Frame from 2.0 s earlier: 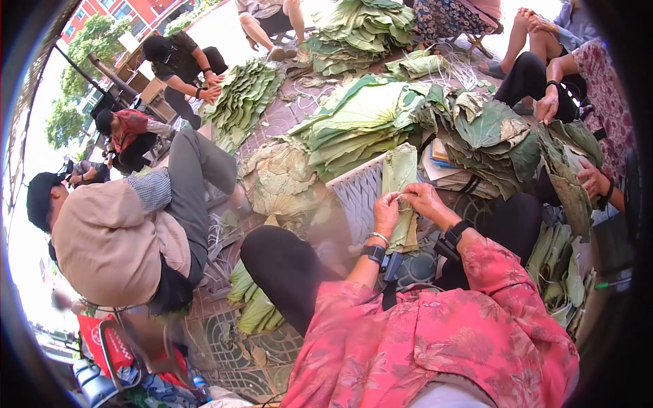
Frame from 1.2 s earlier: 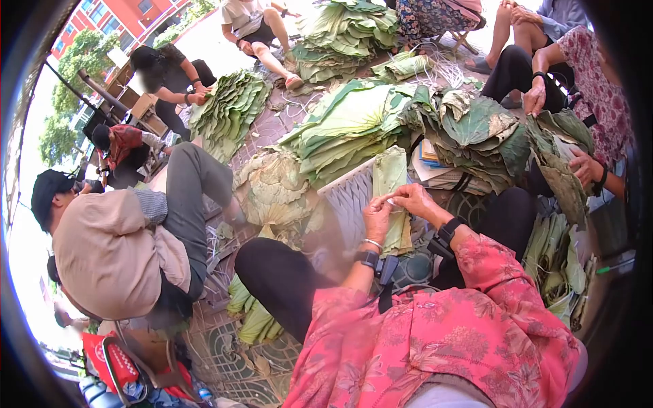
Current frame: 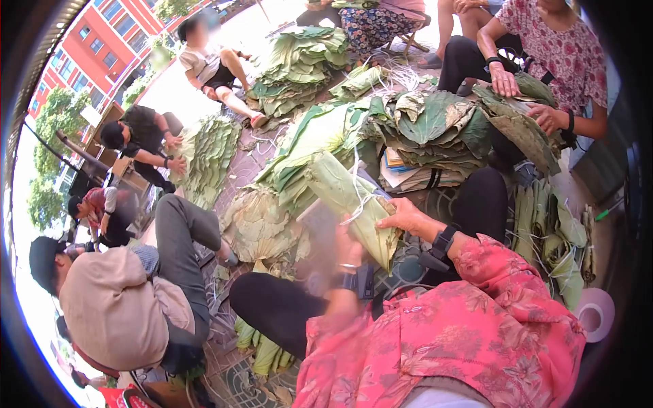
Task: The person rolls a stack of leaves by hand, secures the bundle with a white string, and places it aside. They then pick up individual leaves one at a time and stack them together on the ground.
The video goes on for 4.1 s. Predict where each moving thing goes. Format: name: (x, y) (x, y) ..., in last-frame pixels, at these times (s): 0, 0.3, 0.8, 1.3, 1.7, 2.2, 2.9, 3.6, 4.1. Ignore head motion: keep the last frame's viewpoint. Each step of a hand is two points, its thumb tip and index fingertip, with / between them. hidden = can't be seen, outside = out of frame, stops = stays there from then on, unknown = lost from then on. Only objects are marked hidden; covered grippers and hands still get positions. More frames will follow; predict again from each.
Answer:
rolled leaf bundle tied with white string: (352, 207) (371, 209) (371, 222) (399, 206) (490, 231) (490, 238) hidden hidden hidden
left hand: (352, 216)/(354, 206) (358, 209)/(361, 196) (333, 203)/(347, 195) (338, 207)/(356, 180) (344, 206)/(359, 193) (364, 215)/(371, 206) (307, 187)/(312, 179) (332, 204)/(335, 199) (321, 209)/(326, 204)
right hand: (378, 224)/(377, 214) (411, 230)/(410, 212) (417, 238)/(417, 223) (469, 224)/(467, 211) (505, 259)/(510, 252) (458, 288)/(456, 282) (413, 122)/(411, 118) (332, 148)/(328, 145) (330, 147)/(329, 147)

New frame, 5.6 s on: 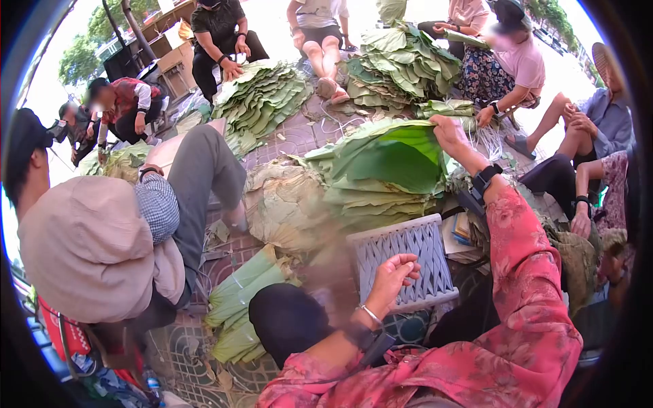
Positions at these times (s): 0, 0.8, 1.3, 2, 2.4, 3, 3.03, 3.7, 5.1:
large fresh green lotus leaf: (390, 155) (395, 231) (392, 229) (392, 230) (388, 228) (382, 228) (382, 229) (390, 234) (386, 234)
withered olive leaf with brown edges: hidden hidden hidden (516, 217) (516, 217) (516, 217) (516, 217) (516, 217) (530, 204)
left hand: (412, 263)/(415, 259) (358, 281)/(353, 274) (341, 266)/(333, 268) (352, 283)/(349, 283) (410, 292)/(414, 275) (433, 284)/(430, 269) (432, 284)/(430, 270) (432, 288)/(430, 267) (430, 292)/(427, 270)
right hand: (436, 126)/(431, 119) (426, 295)/(423, 292) (440, 285)/(446, 276) (449, 253)/(448, 248) (461, 259)/(462, 242) (440, 266)/(443, 255) (440, 267)/(443, 256) (545, 253)/(542, 249) (537, 213)/(533, 211)

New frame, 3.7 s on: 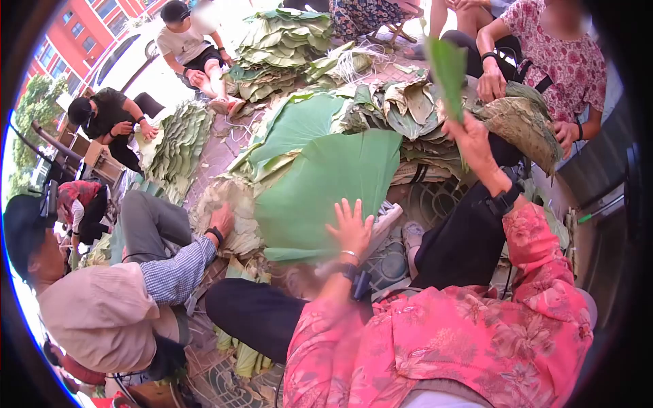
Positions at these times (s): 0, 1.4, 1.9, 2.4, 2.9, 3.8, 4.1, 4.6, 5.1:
fresh green lotus leaf: (448, 76) hidden (424, 114) (424, 114) (424, 114) hidden hidden hidden hidden
withered olive leaf with brown edges: (411, 108) (420, 91) (349, 106) (329, 197) (315, 203) (313, 196) (320, 193) (313, 194) (321, 188)
left hand: (371, 218)/(358, 201) (370, 223)/(356, 205) (298, 209)/(312, 197) (307, 233)/(286, 224) (271, 239)/(277, 232) (342, 214)/(332, 202) (348, 218)/(323, 206) (346, 220)/(310, 207) (315, 191)/(304, 186)
right hand: (449, 121)/(444, 120) (436, 95)/(432, 96) (367, 128)/(362, 122) (371, 232)/(353, 230) (369, 223)/(350, 223) (365, 230)/(351, 221) (360, 207)/(368, 196) (346, 214)/(333, 200) (345, 211)/(336, 196)

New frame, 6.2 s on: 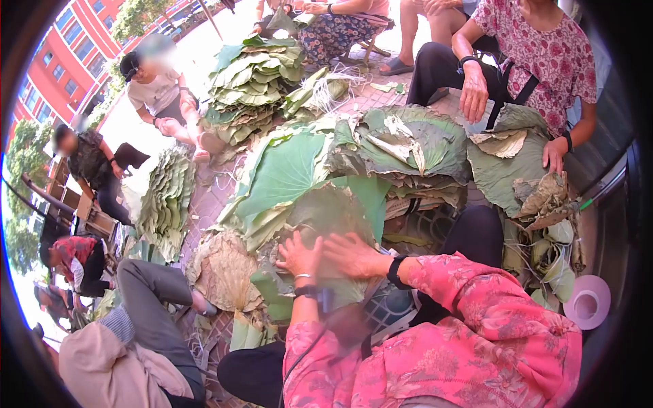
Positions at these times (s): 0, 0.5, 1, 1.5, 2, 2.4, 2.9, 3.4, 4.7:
withered olive leaf with brown edges: (321, 237) (317, 256) (335, 268) (318, 272) (303, 280) (299, 252) stops
withered gray-green leaf with pale folds: (410, 141) (410, 141) (410, 141) (408, 140) (408, 97) (316, 260) (306, 263) (321, 255) (318, 251)
left hand: (322, 240)/(297, 231) (293, 243)/(280, 235) (328, 264)/(308, 249) (354, 277)/(334, 261) (379, 277)/(360, 259) (304, 282)/(311, 269) (309, 284)/(298, 278) (307, 285)/(301, 276) (351, 263)/(343, 252)
right hand: (340, 267)/(329, 251) (340, 267)/(328, 252) (339, 260)/(327, 246) (401, 167)/(404, 160) (423, 100)/(419, 104) (338, 291)/(331, 285) (336, 292)/(330, 281) (340, 253)/(340, 231) (388, 202)/(375, 211)

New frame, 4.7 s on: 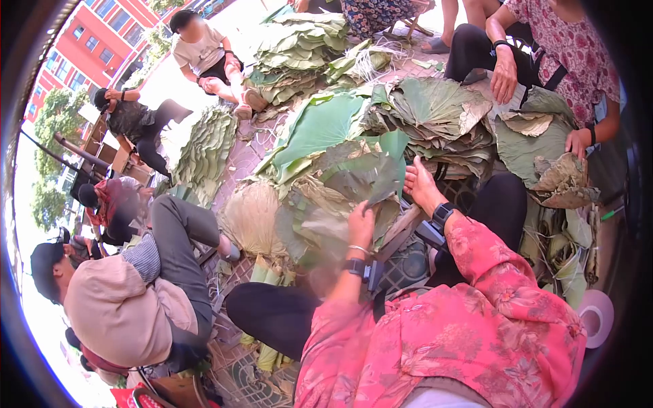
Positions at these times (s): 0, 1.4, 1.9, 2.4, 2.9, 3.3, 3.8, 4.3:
withered gray-green leaf with pale folds: (345, 199) (340, 198) (339, 197) (344, 197) (343, 194) (336, 202) (320, 211) (306, 220)
left hand: (373, 211)/(368, 201) (344, 216)/(345, 218) (346, 215)/(346, 219) (384, 215)/(374, 201) (384, 207)/(374, 194) (381, 207)/(370, 189) (384, 215)/(378, 201) (329, 209)/(331, 202)
right hand: (415, 159)/(402, 167) (399, 175)/(396, 155) (385, 190)/(387, 183) (407, 177)/(413, 161) (421, 157)/(402, 163) (389, 160)/(379, 160) (355, 181)/(347, 175) (346, 217)/(340, 198)

